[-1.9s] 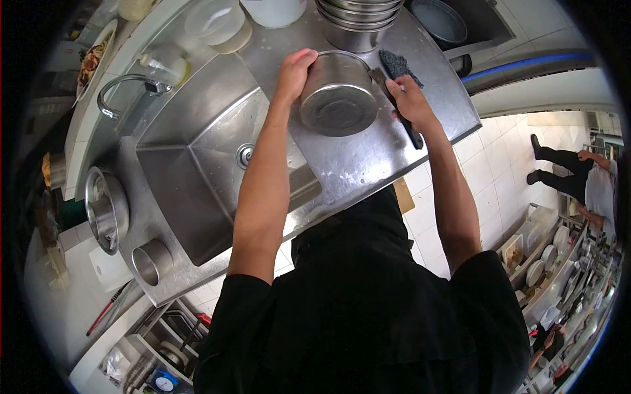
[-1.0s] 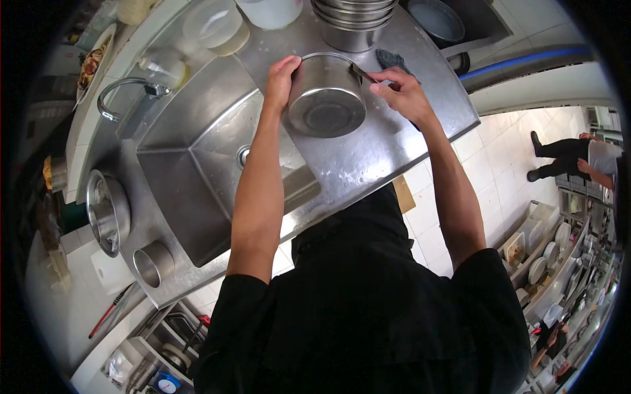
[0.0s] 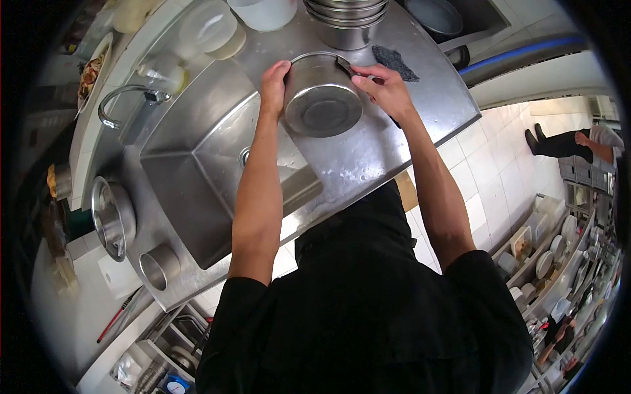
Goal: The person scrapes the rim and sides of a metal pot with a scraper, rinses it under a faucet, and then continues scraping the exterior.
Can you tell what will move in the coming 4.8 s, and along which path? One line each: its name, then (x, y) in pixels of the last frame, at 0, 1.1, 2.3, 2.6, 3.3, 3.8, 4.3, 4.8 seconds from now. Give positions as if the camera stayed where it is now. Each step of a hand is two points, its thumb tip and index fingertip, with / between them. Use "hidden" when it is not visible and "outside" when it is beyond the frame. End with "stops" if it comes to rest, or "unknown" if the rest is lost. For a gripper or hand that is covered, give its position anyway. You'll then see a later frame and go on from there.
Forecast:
stainless steel pot: (322, 96) (324, 97) (188, 139) (207, 145) (204, 133) (183, 122) (196, 118) (205, 123)
black-handled metal scraper: (371, 87) (372, 95) (377, 118) (385, 119) (378, 115) (392, 118) (376, 114) (377, 139)
left hand: (287, 62)/(296, 66) (294, 63)/(302, 70) (157, 121)/(148, 112) (170, 142)/(176, 142) (179, 112)/(176, 121) (162, 101)/(152, 105) (152, 114)/(164, 110) (158, 117)/(170, 113)
right hand: (356, 81)/(354, 69) (359, 84)/(358, 78) (358, 97)/(357, 89) (368, 99)/(372, 94) (362, 100)/(365, 93) (379, 103)/(381, 96) (367, 103)/(362, 91) (370, 118)/(361, 112)

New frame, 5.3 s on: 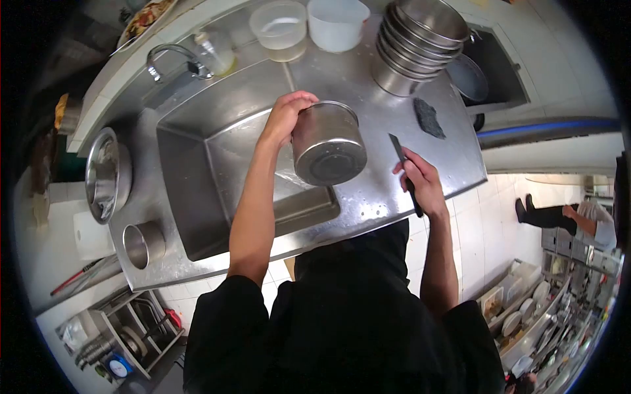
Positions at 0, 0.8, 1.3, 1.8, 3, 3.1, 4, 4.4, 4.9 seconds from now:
stainless steel pot: (328, 143) (355, 143) (348, 143) (355, 144) stops
black-handled metal scraper: (407, 175) (396, 170) (407, 146) (406, 139) (408, 142) (407, 142) (403, 135) (408, 134) (398, 141)
left hand: (308, 103)/(316, 103) (328, 99)/(335, 113) (336, 97)/(339, 114) (347, 99)/(347, 116) (346, 97)/(348, 113) (347, 97)/(349, 113) (355, 96)/(356, 112) (362, 95)/(354, 113) (349, 96)/(350, 112)
right hand: (405, 163)/(398, 150) (393, 159)/(391, 144) (394, 145)/(392, 130) (393, 135)/(391, 121) (393, 138)/(395, 127) (394, 137)/(395, 126) (390, 130)/(391, 122) (395, 132)/(396, 122) (390, 128)/(389, 122)

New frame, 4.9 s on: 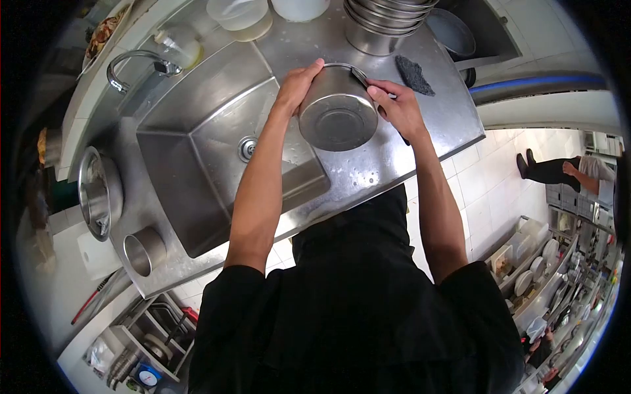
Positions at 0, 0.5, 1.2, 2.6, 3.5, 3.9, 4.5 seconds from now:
black-handled metal scraper: (381, 101) (404, 104) (388, 97) (405, 106) (374, 82) (384, 83) (384, 85)
left hand: (320, 62)/(325, 79) (329, 67)/(331, 86) (333, 70)/(331, 91) (318, 58)/(313, 80) (320, 56)/(313, 73) stops
right hand: (369, 89)/(368, 83) (389, 101)/(385, 96) (374, 98)/(372, 93) (390, 111)/(389, 99) (359, 87)/(358, 72) (364, 86)/(361, 71) (365, 85)/(368, 75)

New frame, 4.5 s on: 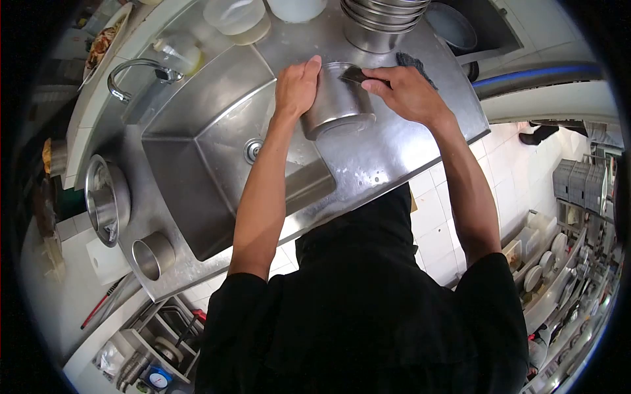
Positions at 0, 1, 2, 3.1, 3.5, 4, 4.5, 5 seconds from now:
stainless steel pot: (337, 100) (331, 103) (330, 106) (337, 104) (337, 103) (347, 106) (349, 104) (352, 103)
black-handled metal scraper: (385, 84) (388, 85) (375, 85) (382, 89) (383, 88) (387, 89) (396, 89) (401, 88)
left hand: (316, 57)/(314, 76) (317, 62)/(311, 81) (317, 65)/(309, 83) (313, 63)/(311, 80) (312, 63)/(311, 80) (321, 69)/(319, 83) (325, 71)/(322, 86) (330, 67)/(327, 82)
right hand: (365, 84)/(368, 74) (371, 95)/(365, 76) (355, 93)/(356, 78) (357, 91)/(363, 76) (359, 89)/(363, 77) (365, 83)/(373, 77) (366, 76)/(381, 83) (369, 75)/(383, 77)

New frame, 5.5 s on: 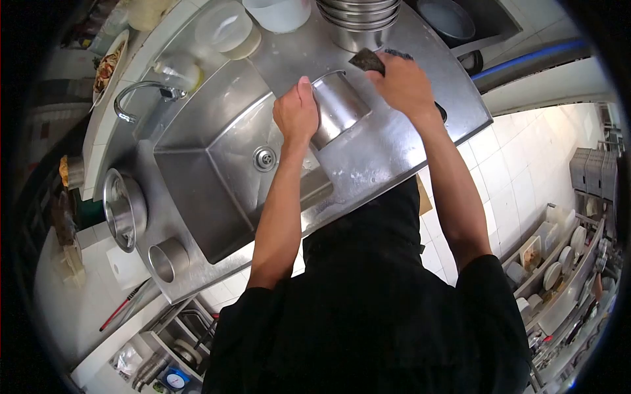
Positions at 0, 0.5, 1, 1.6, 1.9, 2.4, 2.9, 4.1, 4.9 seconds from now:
stainless steel pot: (336, 108) (322, 107) (321, 104) (323, 104) (323, 105) (326, 108) (323, 110) (322, 106) (324, 102)
black-handled metal scraper: (395, 82) (375, 88) (375, 76) (379, 75) (386, 73) (381, 78) (388, 88) (374, 88) (386, 86)
left hand: (304, 78)/(308, 94) (285, 68)/(290, 89) (294, 61)/(296, 81) (303, 58)/(301, 76) (308, 57)/(304, 75) (314, 62)/(308, 81) (305, 67)/(300, 86) (294, 64)/(292, 85) (298, 60)/(296, 79)
right hand: (373, 72)/(382, 63) (356, 82)/(362, 78) (349, 68)/(358, 64) (355, 68)/(362, 66) (361, 69)/(367, 65) (355, 76)/(367, 71) (367, 84)/(381, 84) (362, 86)/(360, 78) (368, 78)/(358, 69)

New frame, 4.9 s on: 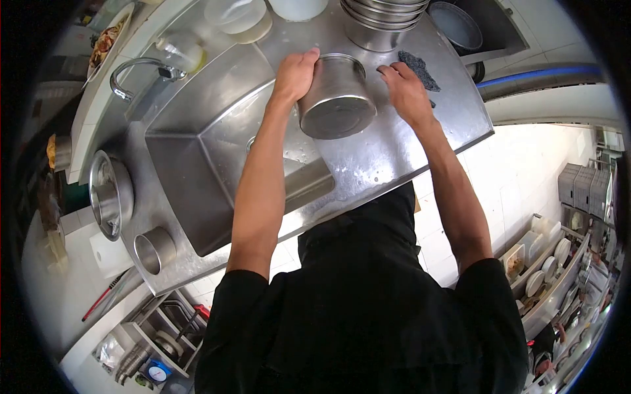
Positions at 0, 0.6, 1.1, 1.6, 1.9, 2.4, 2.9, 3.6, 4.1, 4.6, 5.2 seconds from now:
stainless steel pot: (337, 97) (334, 95) (338, 104) (343, 101) (342, 99) (346, 100) (345, 101) (346, 104) (339, 107) stops
black-handled metal scraper: (402, 88) (391, 86) (389, 85) (405, 96) (400, 91) (388, 85) (401, 94) (396, 89) (397, 84) (389, 87) (391, 92)
left hand: (317, 50)/(310, 70) (312, 46)/(311, 66) (318, 51)/(332, 60) (315, 60)/(322, 70) (310, 58)/(319, 71) (318, 57)/(323, 71) (313, 58)/(318, 74) (319, 62)/(319, 77) (312, 65)/(315, 80) (313, 68)/(316, 83) (314, 69)/(314, 85)
right hand: (385, 77)/(377, 67) (376, 78)/(381, 75) (375, 79)/(370, 64) (394, 89)/(396, 85) (388, 86)/(392, 84) (379, 79)/(375, 72) (386, 81)/(382, 76) (381, 82)/(379, 77) (381, 77)/(389, 77) (363, 79)/(380, 79) (369, 84)/(384, 85)

